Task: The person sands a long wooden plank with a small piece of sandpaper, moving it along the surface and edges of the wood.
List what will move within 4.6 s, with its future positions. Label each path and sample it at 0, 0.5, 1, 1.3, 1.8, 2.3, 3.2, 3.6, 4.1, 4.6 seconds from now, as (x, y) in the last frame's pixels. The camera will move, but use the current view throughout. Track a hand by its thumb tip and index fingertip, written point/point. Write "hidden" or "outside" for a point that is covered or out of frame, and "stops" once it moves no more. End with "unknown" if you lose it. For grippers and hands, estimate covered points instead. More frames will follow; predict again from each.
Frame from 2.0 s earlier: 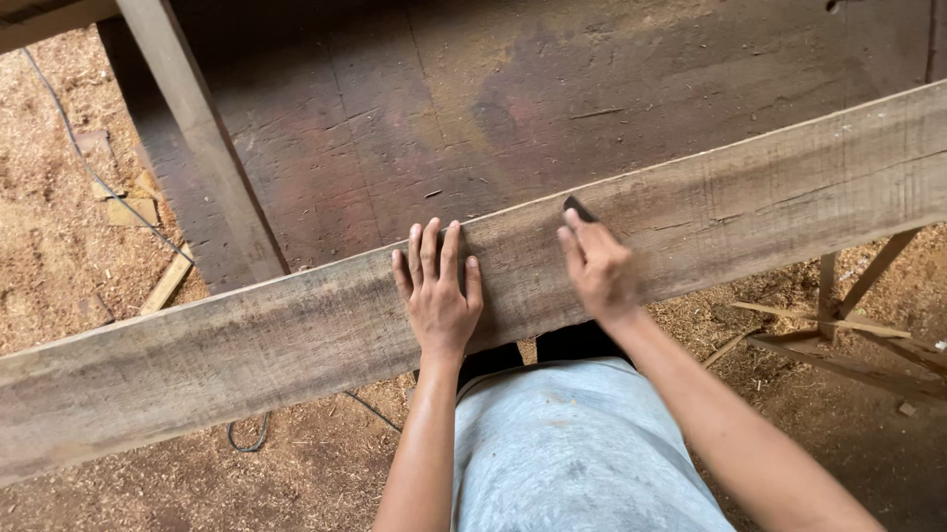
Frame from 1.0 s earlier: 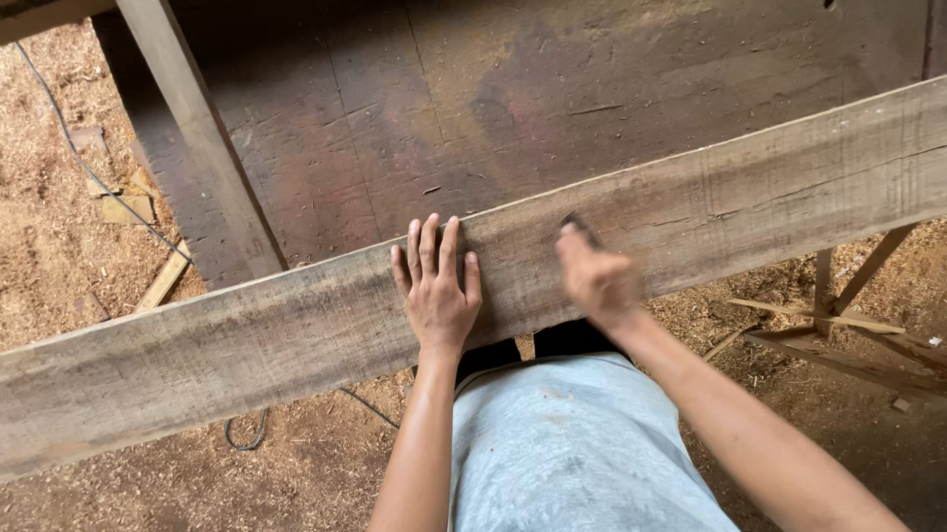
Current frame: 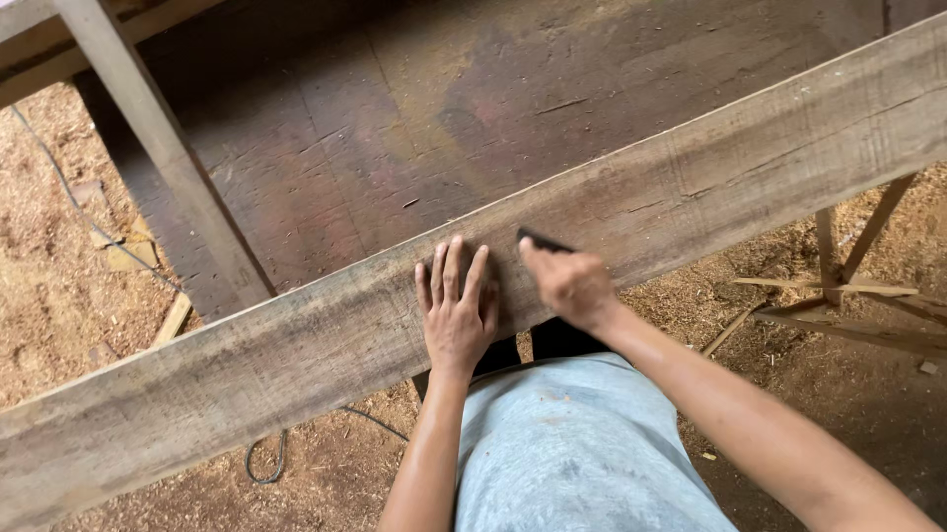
small dark piece of sandpaper: (542, 245) (588, 199) (553, 237) (593, 206) (552, 224) (574, 226) (557, 266) (595, 251) (553, 290) (566, 286)
left hand: (492, 289)/(483, 246) (496, 279)/(487, 246) (494, 271)/(490, 246) (484, 273)/(488, 250) (486, 265)/(488, 240) (500, 275)/(495, 245) (500, 283)/(498, 249) (500, 285)/(499, 249) stops
right hand: (530, 246)/(533, 236) (560, 219)/(562, 209) (543, 238)/(542, 221) (564, 216)/(566, 221) (552, 225)/(549, 212) (545, 239)/(550, 223) (537, 282)/(534, 263) (562, 268)/(563, 266) (553, 284)/(552, 272) (558, 291)/(555, 289)

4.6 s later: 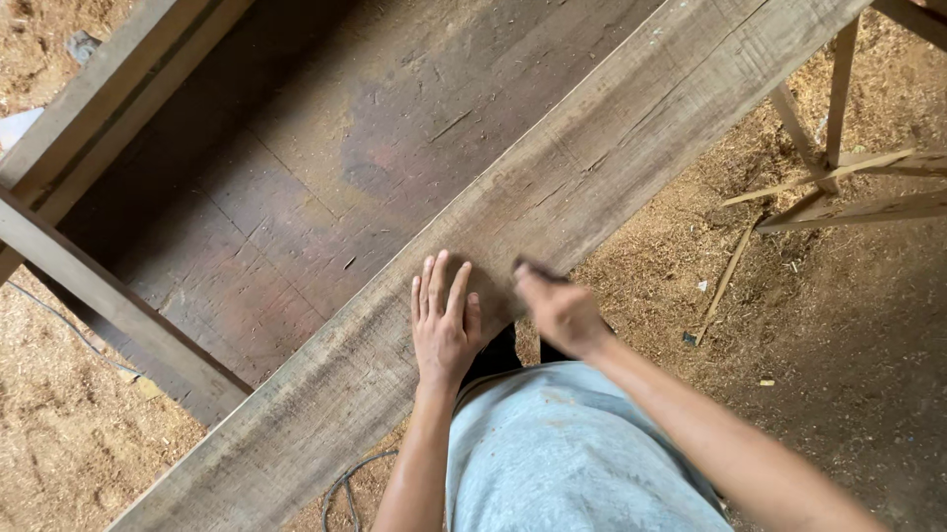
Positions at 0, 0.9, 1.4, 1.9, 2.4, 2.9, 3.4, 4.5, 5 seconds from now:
small dark piece of sandpaper: (539, 272) (542, 267) (496, 284) (483, 288) (476, 310) (510, 275) (512, 274) (507, 280) (511, 301)
left hand: (472, 293)/(466, 261) (473, 288)/(468, 262) (434, 288)/(417, 273) (405, 300)/(376, 292) (396, 308)/(371, 309) (399, 310)/(377, 310) (400, 303)/(378, 303) (408, 283)/(395, 272) (415, 281)/(401, 267)
right hand: (531, 280)/(532, 278) (535, 279)/(530, 269) (522, 300)/(495, 279) (503, 305)/(468, 305) (495, 319)/(458, 307) (509, 280)/(490, 272) (516, 268)/(506, 252) (504, 284)/(510, 275) (491, 299)/(494, 298)

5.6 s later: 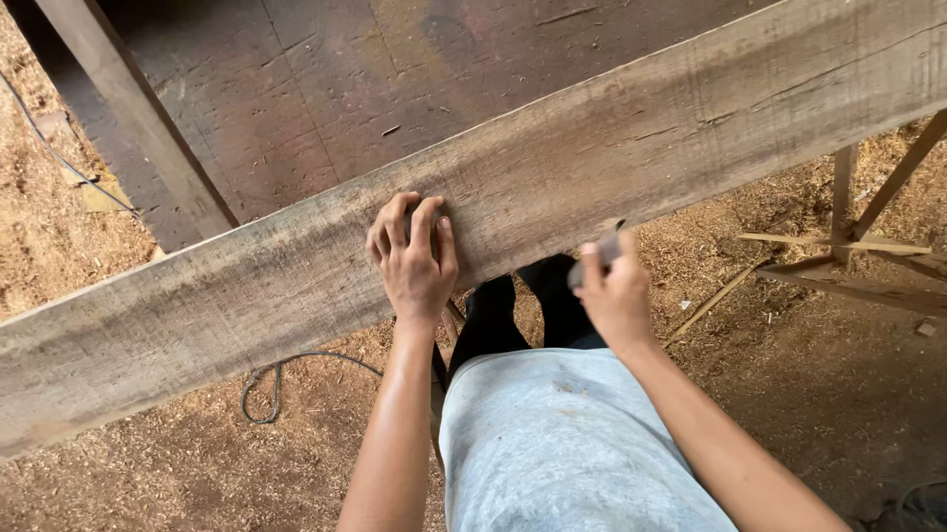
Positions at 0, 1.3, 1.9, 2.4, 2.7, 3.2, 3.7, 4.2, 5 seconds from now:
small dark piece of sandpaper: (598, 257) (541, 255) (579, 248) (568, 253) (588, 243) (545, 252) (484, 229) (500, 205) (449, 192)
left hand: (442, 221)/(435, 203) (448, 221)/(447, 196) (482, 216)/(478, 194) (482, 212)/(482, 194) (481, 212)/(481, 193) (471, 217)/(472, 199) (430, 238)/(423, 227) (402, 246)/(370, 238) (383, 258)/(362, 254)
right hand: (576, 256)/(585, 258) (524, 253)/(521, 271) (556, 243)/(549, 255) (569, 240)/(564, 257) (569, 237)/(552, 259) (524, 250)/(532, 262) (502, 236)/(501, 222) (500, 243)/(491, 238) (467, 206)/(462, 206)

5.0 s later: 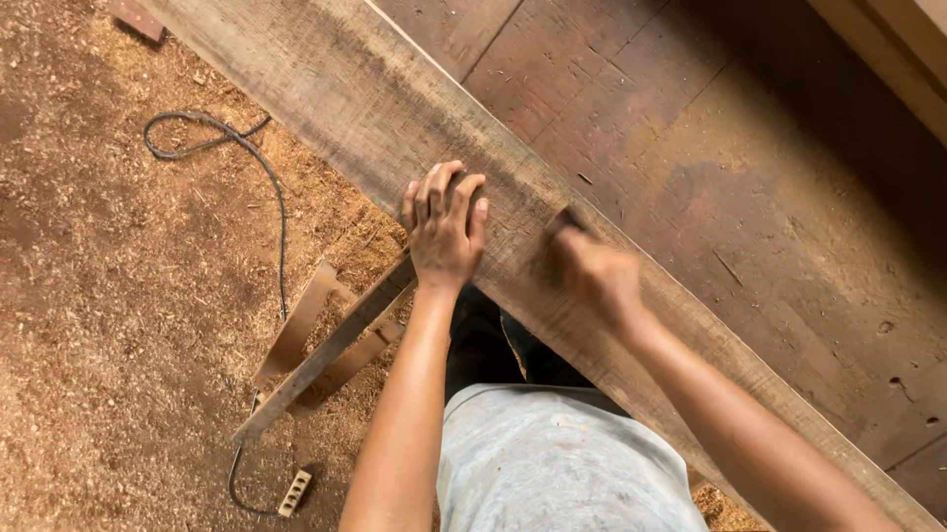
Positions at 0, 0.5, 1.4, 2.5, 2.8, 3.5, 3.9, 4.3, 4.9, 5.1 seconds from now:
small dark piece of sandpaper: (567, 229) (533, 255) (533, 214) (534, 219) (517, 201) (502, 219) (523, 204) (565, 205) (667, 260) (646, 300)
left hand: (484, 200)/(476, 178) (481, 199)/(484, 177) (490, 194)/(494, 170) (498, 184)/(498, 169) (492, 186)/(494, 167) (479, 188)/(486, 173) (487, 187)/(486, 176) (501, 195)/(500, 180) (602, 247)/(620, 228) (625, 245)/(629, 230)
right hand: (562, 250)/(560, 246) (529, 260)/(526, 255) (523, 234)/(524, 217) (518, 228)/(522, 218) (515, 229)/(518, 220) (487, 243)/(498, 225) (513, 229)/(514, 221) (536, 237)/(547, 239) (643, 278)/(646, 280) (642, 308)/(644, 301)

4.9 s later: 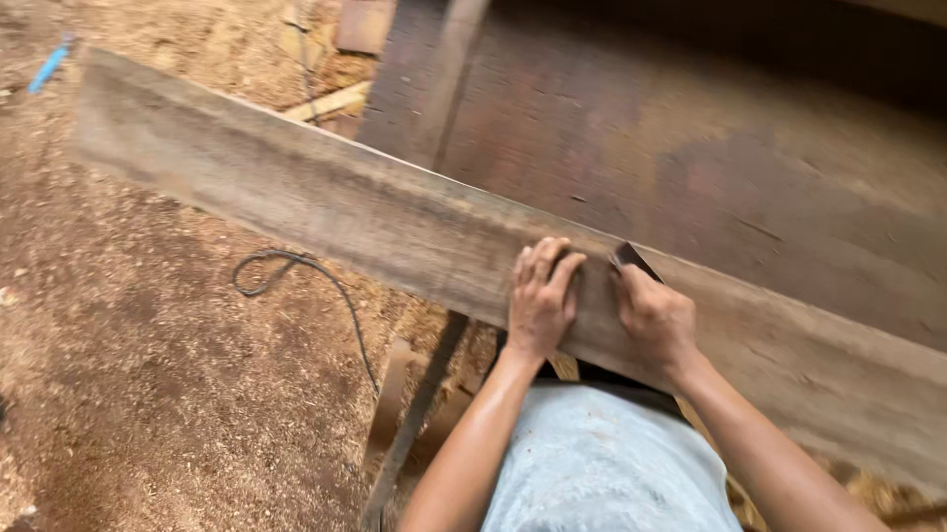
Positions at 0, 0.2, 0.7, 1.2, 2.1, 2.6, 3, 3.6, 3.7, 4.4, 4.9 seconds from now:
small dark piece of sandpaper: (630, 262) (631, 303) (701, 257) (678, 264) (688, 266) (664, 257) (615, 238) (533, 220) (522, 214) (602, 230) (613, 234)
left hand: (570, 274)/(576, 252) (589, 263)/(585, 250) (605, 261)/(603, 237) (614, 264)/(611, 241) (616, 265)/(616, 243) (579, 262)/(577, 241) (561, 259)/(555, 242) (517, 267)/(511, 260) (510, 265)/(504, 258) (509, 249)/(504, 244) (552, 249)/(542, 225)
right hand: (617, 286)/(621, 287) (632, 311)/(629, 304) (683, 276)/(682, 288) (678, 278)/(672, 291) (685, 286)/(682, 291) (642, 282)/(639, 266) (626, 271)/(615, 254) (551, 243)/(535, 233) (549, 241)/(533, 230) (595, 254)/(586, 240) (610, 253)/(603, 238)

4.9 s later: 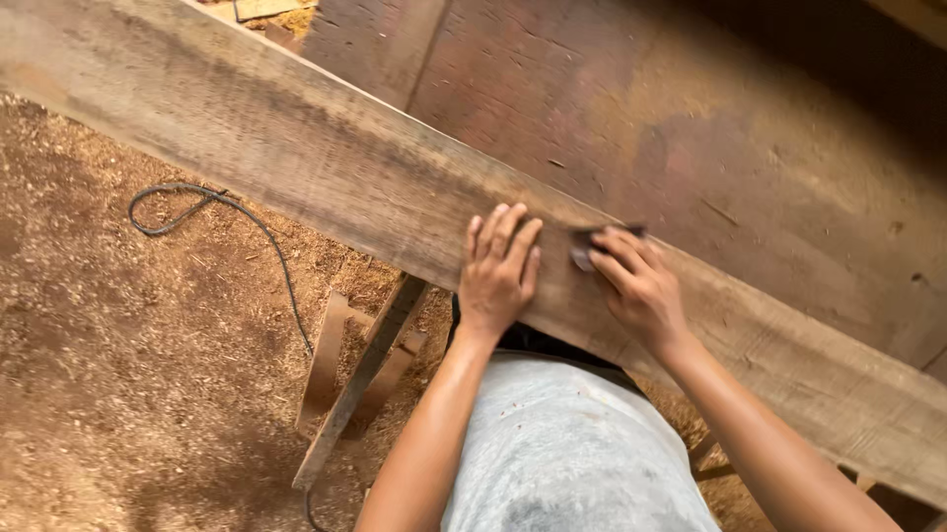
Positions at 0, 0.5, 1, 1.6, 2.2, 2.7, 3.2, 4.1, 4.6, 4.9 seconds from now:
small dark piece of sandpaper: (604, 245) (637, 257) (614, 317) (616, 343) (532, 297) (524, 293) (539, 304) (558, 318) (533, 308) (547, 333)
left hand: (539, 249)/(533, 222) (544, 245)/(546, 223) (546, 235)/(545, 214) (531, 233)/(536, 213) (514, 226)/(519, 212) (528, 244)/(535, 230) (532, 248)/(537, 237) (505, 285)/(504, 263) (495, 299)/(498, 285) (487, 288)/(490, 278)
right hand: (596, 264)/(593, 248) (629, 279)/(628, 271) (608, 318)/(611, 312) (589, 340)/(593, 358) (526, 300)/(517, 320) (536, 285)/(520, 294) (571, 290)/(558, 300) (572, 342)/(559, 326) (545, 336)/(535, 322) (556, 355)/(540, 351)

